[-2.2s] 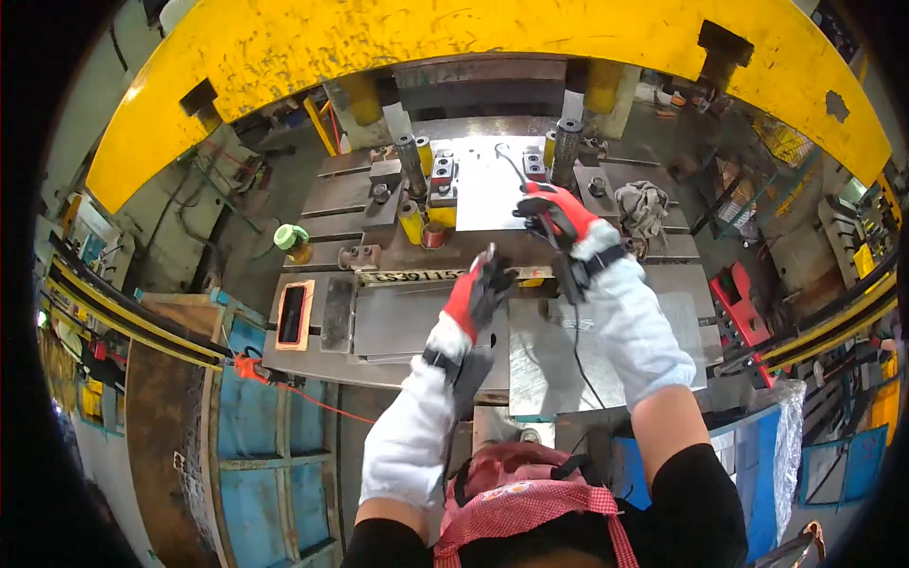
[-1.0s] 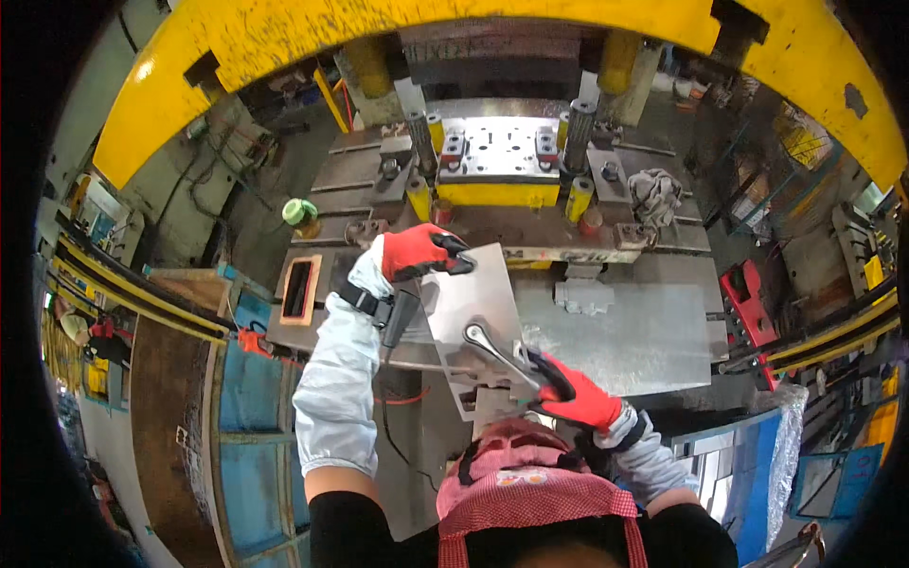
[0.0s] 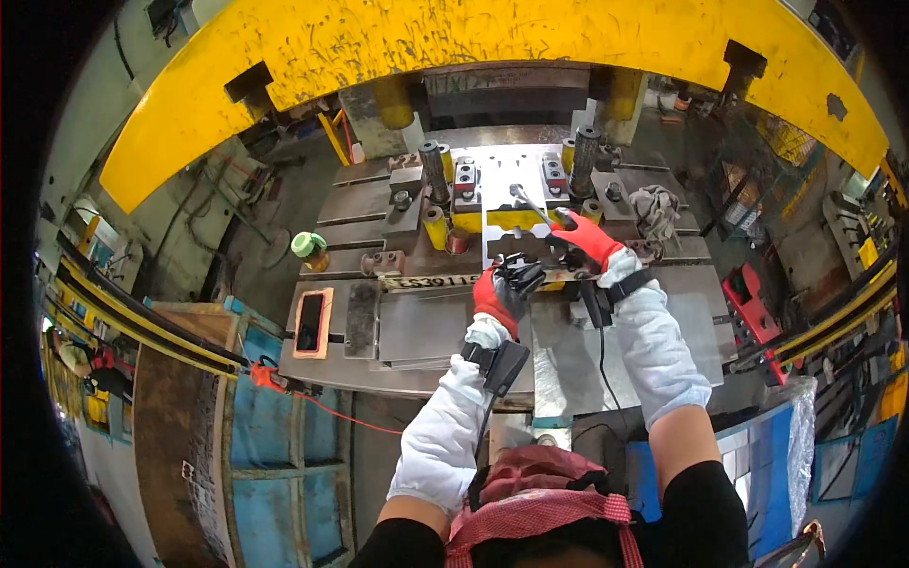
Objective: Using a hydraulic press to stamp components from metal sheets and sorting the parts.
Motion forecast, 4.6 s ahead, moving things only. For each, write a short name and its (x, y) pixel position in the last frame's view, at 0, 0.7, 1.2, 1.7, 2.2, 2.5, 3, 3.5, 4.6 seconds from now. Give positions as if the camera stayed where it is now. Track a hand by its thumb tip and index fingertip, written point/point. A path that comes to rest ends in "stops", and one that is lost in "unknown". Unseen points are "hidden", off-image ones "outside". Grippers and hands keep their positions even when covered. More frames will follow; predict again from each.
metal magnetic pickup tool: (540, 213) (657, 342) (651, 339) (656, 343) (649, 336) (549, 226) (587, 318) (622, 328) (561, 352)
rectangular metal sheet: (513, 210) (497, 217) (494, 218) (494, 219) (493, 220) (493, 225) (433, 362) (174, 517) hidden
small stamped metal part: hidden hidden hidden hidden (490, 190) (490, 190) (554, 276) (585, 312) (573, 315)
left hand: (495, 259)/(517, 257) (487, 261)/(508, 259) (479, 263)/(502, 260) (489, 262)/(511, 259) (477, 261)/(499, 261) (477, 277)/(500, 273) (396, 445)/(402, 438) (254, 532)/(234, 511) (445, 354)/(455, 347)
right hand: (547, 233)/(550, 216) (645, 358)/(645, 362) (641, 358)/(642, 359) (645, 358)/(646, 359) (632, 365)/(641, 351) (552, 264)/(554, 251) (605, 357)/(594, 331) (629, 354)/(624, 349) (598, 389)/(578, 362)

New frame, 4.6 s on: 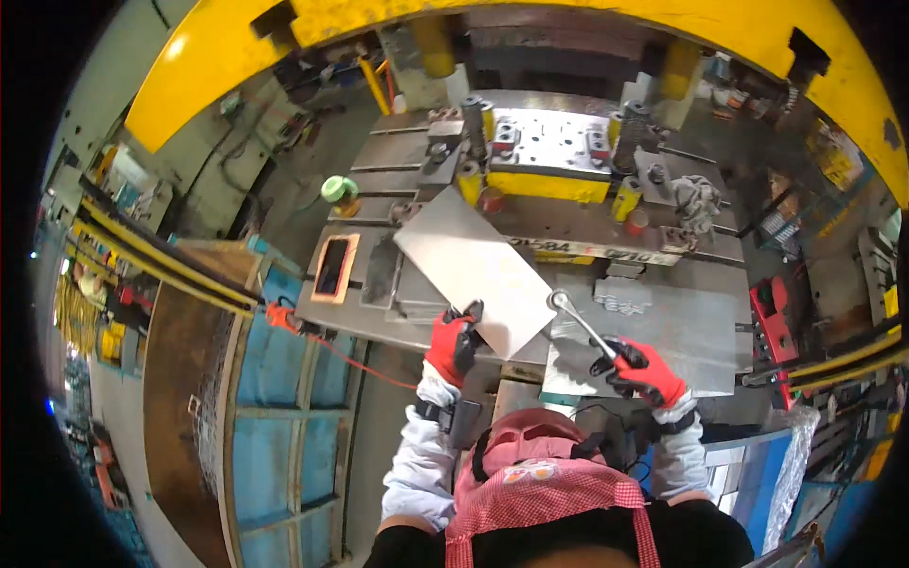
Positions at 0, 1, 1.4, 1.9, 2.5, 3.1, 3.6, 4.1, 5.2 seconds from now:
metal magnetic pickup tool: (589, 329) (606, 263) (607, 264) (608, 265) (607, 266) (606, 264) (596, 212) (636, 218) (676, 346)
rectangular metal sheet: (476, 270) (555, 178) (556, 177) (559, 177) (555, 177) (555, 178) (555, 179) (551, 183) (556, 157)
small stamped metal part: hidden hidden hidden hidden hidden hidden (553, 143) (596, 170) (625, 295)
left hand: (472, 308)/(483, 303) (525, 215)/(552, 227) (528, 212)/(553, 219) (532, 212)/(556, 218) (527, 211)/(549, 216) (526, 213)/(557, 220) (526, 215)/(553, 231) (517, 219)/(543, 232) (514, 204)/(533, 213)
right hand: (618, 376)/(604, 343) (621, 306)/(609, 304) (622, 309)/(609, 304) (623, 305)/(621, 295) (619, 313)/(607, 307) (616, 302)/(611, 294) (610, 262)/(600, 253) (642, 253)/(631, 237) (664, 364)/(663, 369)

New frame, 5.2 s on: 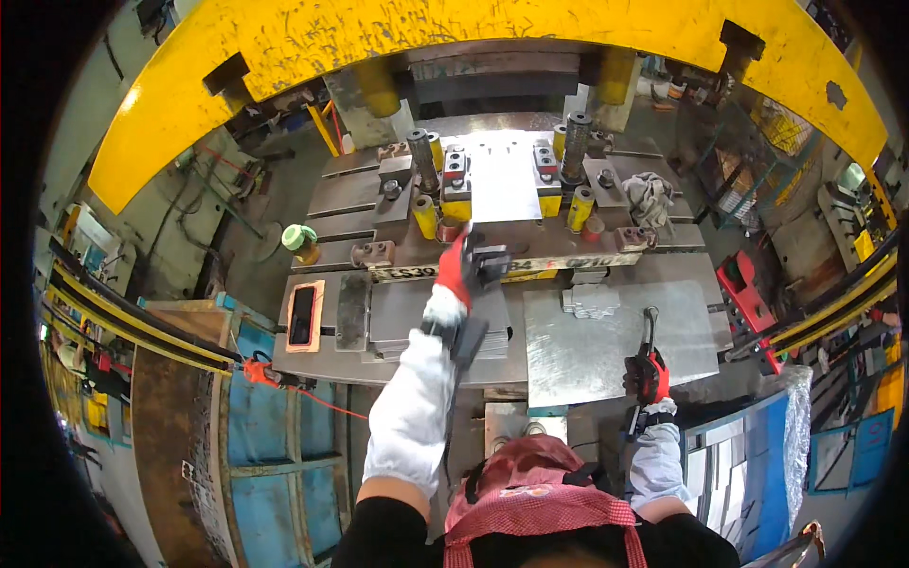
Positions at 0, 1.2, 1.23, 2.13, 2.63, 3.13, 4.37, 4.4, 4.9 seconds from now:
metal magnetic pickup tool: (650, 338) (650, 337) (649, 337) (650, 343) (666, 318) (550, 174) (557, 356) (560, 353) (540, 206)
rectangular metal sheet: (503, 179) (503, 179) (503, 179) (503, 179) (503, 179) (515, 179) (506, 344) (511, 345) (504, 196)
left hand: (468, 230)/(488, 236) (433, 395)/(430, 372) (433, 395)/(430, 372) (432, 394)/(427, 369) (440, 400)/(431, 379) (500, 213)/(518, 209) (459, 277)/(471, 264) (458, 278)/(470, 262) (483, 260)/(518, 259)
right hand: (643, 358)/(642, 362) (644, 351)/(643, 362) (643, 351)/(642, 362) (642, 354)/(638, 360) (645, 348)/(649, 328) (548, 201)/(537, 200) (592, 402)/(572, 356) (595, 405)/(571, 361) (554, 230)/(541, 233)

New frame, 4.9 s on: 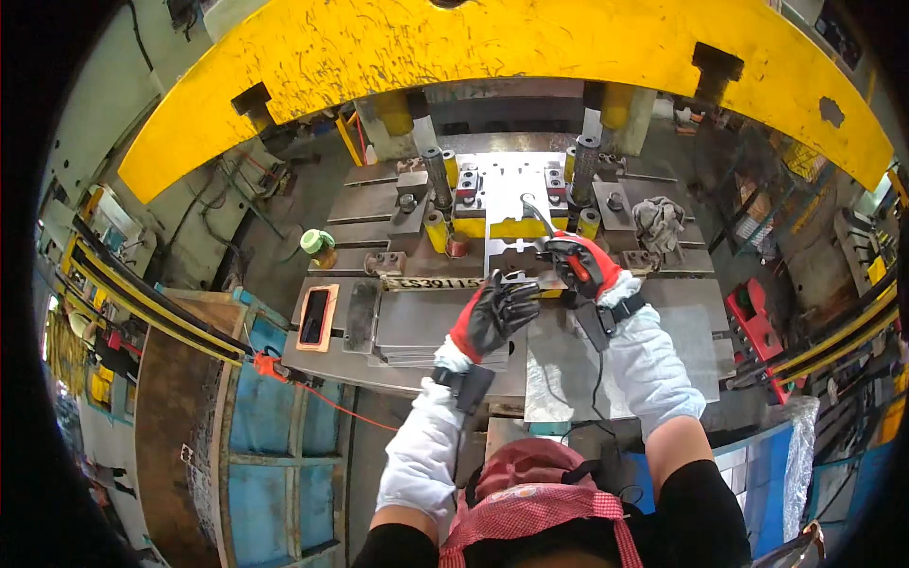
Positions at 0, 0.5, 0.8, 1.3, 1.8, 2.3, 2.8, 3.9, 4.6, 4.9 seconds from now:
metal magnetic pickup tool: (547, 227) (593, 231) (695, 346) (680, 353) (679, 353) (678, 353) (677, 354) (572, 335) (604, 330) (531, 303)
rectangular metal sheet: (516, 216) (513, 217) (545, 209) (517, 216) (518, 216) (518, 222) hidden (398, 405) hidden hidden
small stamped metal part: hidden hidden hidden hidden hidden hidden hidden (537, 304) (592, 319) (592, 319)
left hand: (490, 276)/(524, 277) (499, 265)/(519, 263) (522, 254)/(542, 252) (496, 262)/(517, 259) (496, 259)/(519, 258) (497, 261)/(518, 260) (501, 261)/(518, 262) (360, 472)/(369, 461) (326, 416)/(334, 404) (494, 406)/(506, 393)
right hand: (558, 251)/(546, 253) (575, 251)/(586, 226) (676, 365)/(695, 357) (658, 370)/(675, 364) (659, 369)/(675, 363) (656, 369)/(674, 363) (655, 368)/(671, 363) (594, 372)/(582, 351) (612, 366)/(608, 340) (552, 324)/(552, 319)

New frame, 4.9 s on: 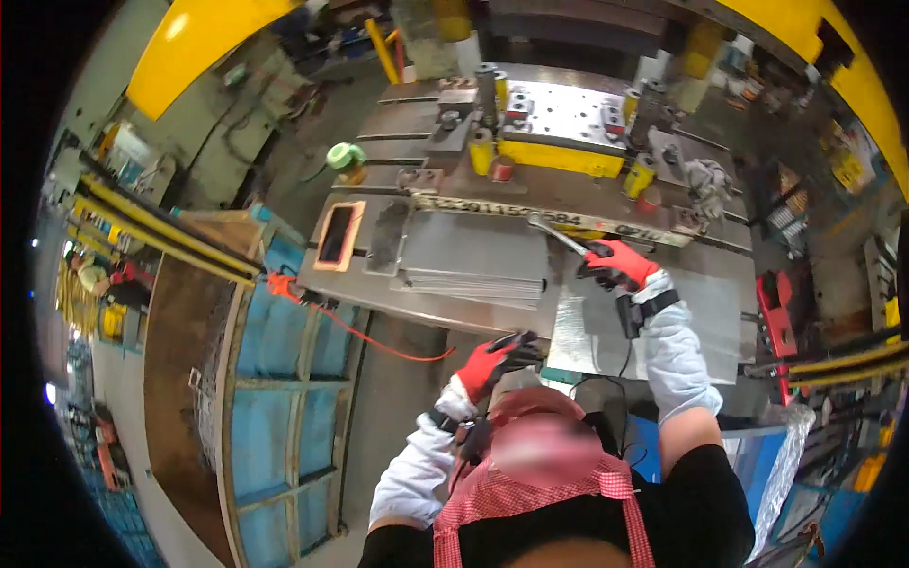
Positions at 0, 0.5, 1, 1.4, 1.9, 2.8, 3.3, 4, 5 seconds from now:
metal magnetic pickup tool: (570, 243) (567, 253) (588, 324) (612, 272) (583, 237) (586, 233) (591, 234) (595, 236) (597, 173)
rectangular metal sheet: (474, 244) (464, 234) (481, 249) (585, 168) (562, 144) (554, 145) (558, 146) (566, 164) (550, 145)
left hand: (517, 348)/(531, 336) (475, 270)/(497, 256) (509, 309)/(510, 303) (549, 195)/(554, 192) (527, 185)/(546, 193) (529, 184)/(544, 190) (535, 184)/(551, 190) (545, 188)/(558, 194) (531, 184)/(553, 189)
right hand: (589, 268)/(589, 263) (597, 298)/(587, 269) (621, 366)/(606, 332) (626, 319)/(615, 295) (603, 276)/(590, 274) (612, 268)/(607, 265) (619, 269)/(613, 269) (619, 275)/(618, 268) (612, 214)/(603, 201)

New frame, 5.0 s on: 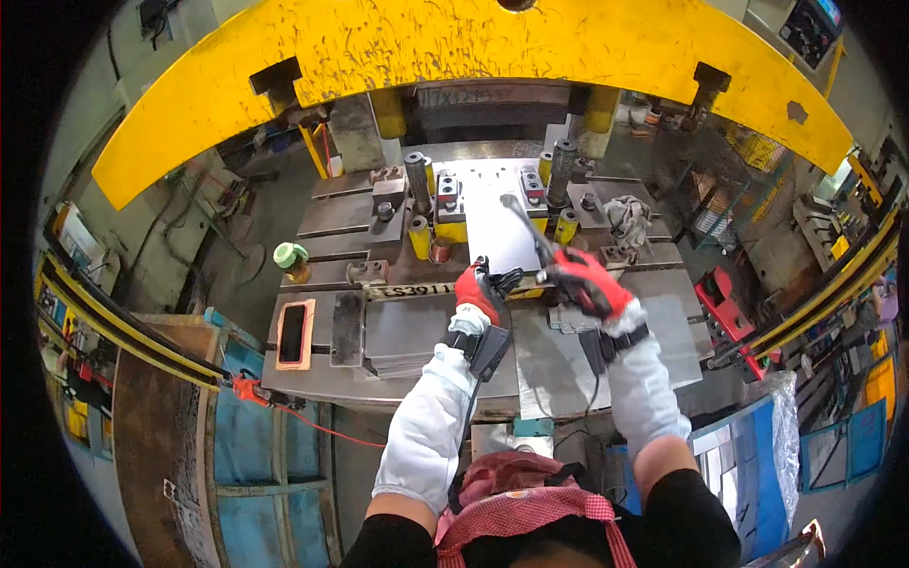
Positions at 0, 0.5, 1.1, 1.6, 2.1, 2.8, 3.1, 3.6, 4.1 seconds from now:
metal magnetic pickup tool: (537, 234) (595, 250) (611, 333) (647, 348) (641, 348) stops
rectangular metal sheet: (497, 219) (541, 213) (533, 202) (525, 190) (525, 209) stops
small stamped metal part: (491, 186) (552, 209) (581, 319) stops
left hand: (476, 255)/(497, 257) (480, 260)/(492, 259) (477, 261)/(491, 261) (487, 223)/(500, 226) (455, 246)/(477, 246) (427, 416)/(412, 386) (425, 417)/(411, 388) unknown
right hand: (556, 266)/(546, 257) (607, 292)/(599, 277) (616, 349)/(612, 357) (640, 365)/(639, 371) (634, 365)/(634, 370) stops

